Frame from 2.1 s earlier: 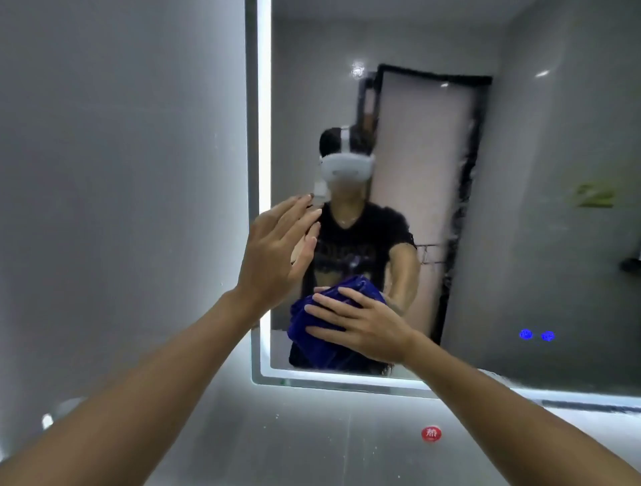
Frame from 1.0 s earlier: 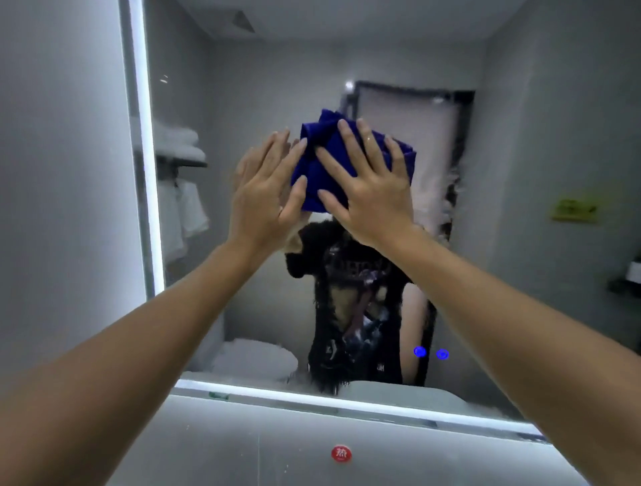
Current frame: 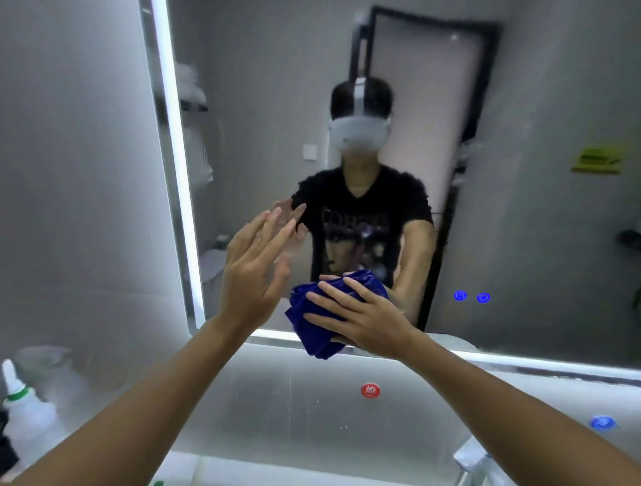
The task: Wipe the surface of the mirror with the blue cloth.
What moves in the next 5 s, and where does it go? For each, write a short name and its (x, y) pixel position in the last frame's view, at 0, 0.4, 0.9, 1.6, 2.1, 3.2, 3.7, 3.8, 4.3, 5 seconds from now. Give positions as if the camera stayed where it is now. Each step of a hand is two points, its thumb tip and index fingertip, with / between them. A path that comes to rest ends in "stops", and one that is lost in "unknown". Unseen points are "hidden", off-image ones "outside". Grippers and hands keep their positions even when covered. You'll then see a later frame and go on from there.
blue cloth: (335, 313) (387, 162) outside (471, 155) (375, 304) (488, 119) outside outside outside (551, 23)
left hand: (284, 250)/(287, 218) (344, 142)/(348, 97) (419, 48)/outside (435, 152)/(439, 117) (367, 264)/(370, 232) (480, 151)/(478, 102) outside outside (630, 101)/(637, 41) (559, 26)/outside
right hand: (333, 325)/(309, 305) (371, 177)/(364, 132) outside (439, 174)/(453, 131) (349, 320)/(342, 298) (469, 128)/(479, 87) outside outside outside (511, 52)/outside

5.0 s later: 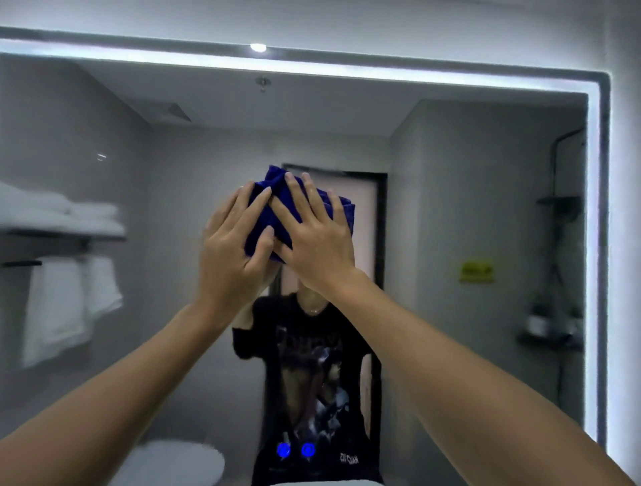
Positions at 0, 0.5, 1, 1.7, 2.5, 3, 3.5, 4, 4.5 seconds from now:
blue cloth: (297, 212) (479, 198) (468, 204) (416, 207) (553, 285) (552, 437) outside (501, 298) (462, 471)
left hand: (267, 226)/(262, 188) (411, 231)/(409, 195) (364, 225)/(360, 187) (380, 231)/(374, 195) (532, 317)/(526, 281) (524, 463)/(524, 429) outside (419, 365)/(421, 349) outside/(416, 474)
right hand: (271, 231)/(278, 192) (470, 200)/(488, 175) (452, 207)/(470, 181) (405, 218)/(418, 184) (549, 290)/(558, 265) (542, 443)/(550, 417) outside/(544, 468) (496, 300)/(505, 274) (447, 480)/(460, 451)

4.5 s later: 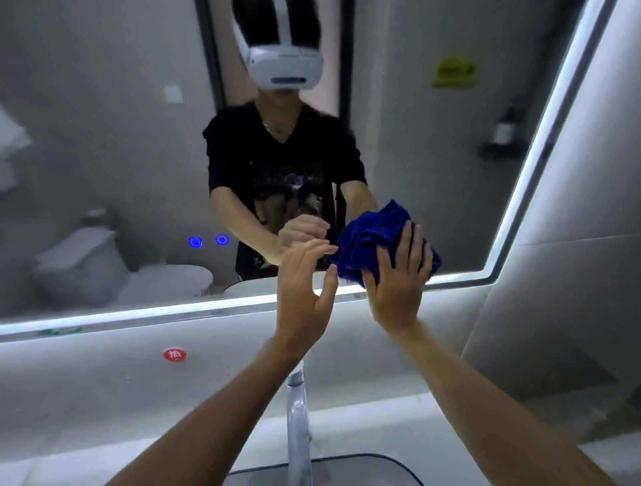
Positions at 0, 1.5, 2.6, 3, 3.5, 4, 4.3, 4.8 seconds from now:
blue cloth: (383, 246) (112, 289) (126, 307) outside outside outside outside outside
left hand: (332, 265)/(332, 250) (143, 283)/(102, 268) (165, 286)/(131, 270) outside outside outside outside outside
right hand: (367, 254)/(384, 231) (133, 276)/(119, 257) (146, 270)/(112, 235) (95, 288)/(52, 253) (23, 285)/outside outside outside outside

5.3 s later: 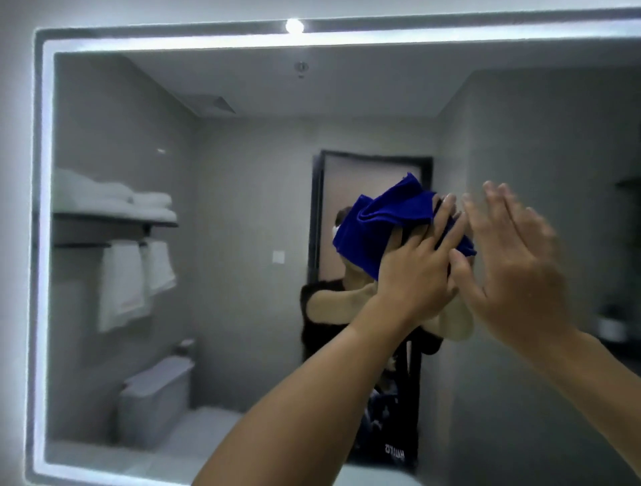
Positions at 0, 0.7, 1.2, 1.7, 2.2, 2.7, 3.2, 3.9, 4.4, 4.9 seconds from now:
blue cloth: (396, 228) (98, 275) (63, 295) (169, 293) (370, 312) (340, 316) (117, 356) (173, 366) (323, 362) (241, 364)
left hand: (462, 259)/(457, 211) (150, 267)/(125, 234) (113, 274)/(81, 249) (224, 287)/(202, 254) (437, 343)/(428, 296) (396, 348)/(398, 305) (166, 361)/(162, 325) (221, 356)/(211, 324) (385, 371)/(370, 332) (291, 370)/(283, 332)
right hand: (460, 246)/(478, 193) (303, 265)/(312, 220) (173, 300)/(183, 250) (259, 292)/(272, 243) (431, 314)/(451, 263) (398, 339)/(413, 290) (267, 342)/(277, 299) (302, 332)/(310, 293) (410, 352)/(416, 309) (338, 371)/(339, 326)

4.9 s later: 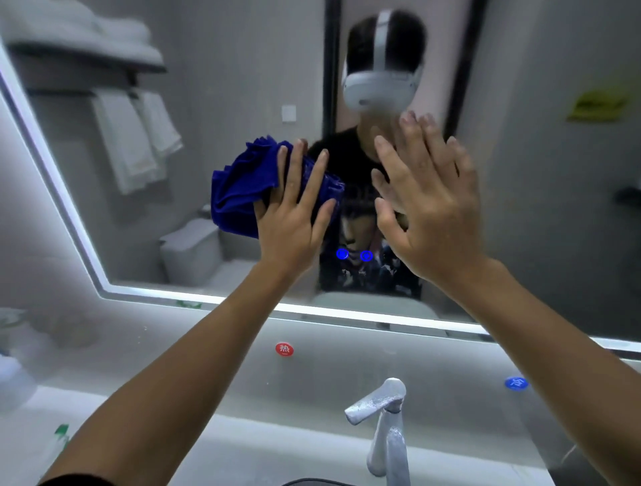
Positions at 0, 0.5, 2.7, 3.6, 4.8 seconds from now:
blue cloth: (272, 190) (265, 273) (560, 103) (549, 216) outside
left hand: (328, 195)/(316, 157) (312, 280)/(300, 249) (483, 124)/(499, 112) (544, 195)/(555, 173) outside
right hand: (387, 187)/(391, 132) (338, 253)/(340, 213) (512, 91)/(589, 26) (485, 219)/(528, 182) outside

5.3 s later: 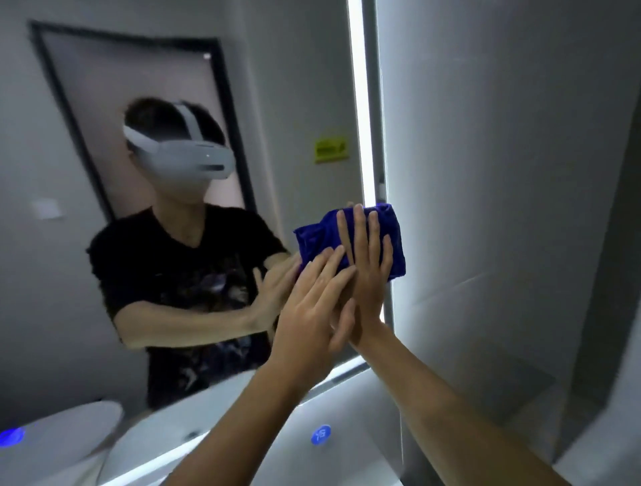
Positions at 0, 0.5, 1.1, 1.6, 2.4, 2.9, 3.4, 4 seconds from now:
blue cloth: (353, 243) (363, 341) (320, 113) (183, 42) hidden outside outside (81, 461)
left hand: (349, 299)/(351, 268) (360, 402)/(361, 363) (296, 136)/(304, 92) (66, 22)/outside unknown
right hand: (329, 246)/(349, 213) (349, 336)/(365, 314) (283, 99)/(308, 51) (130, 40)/outside unknown

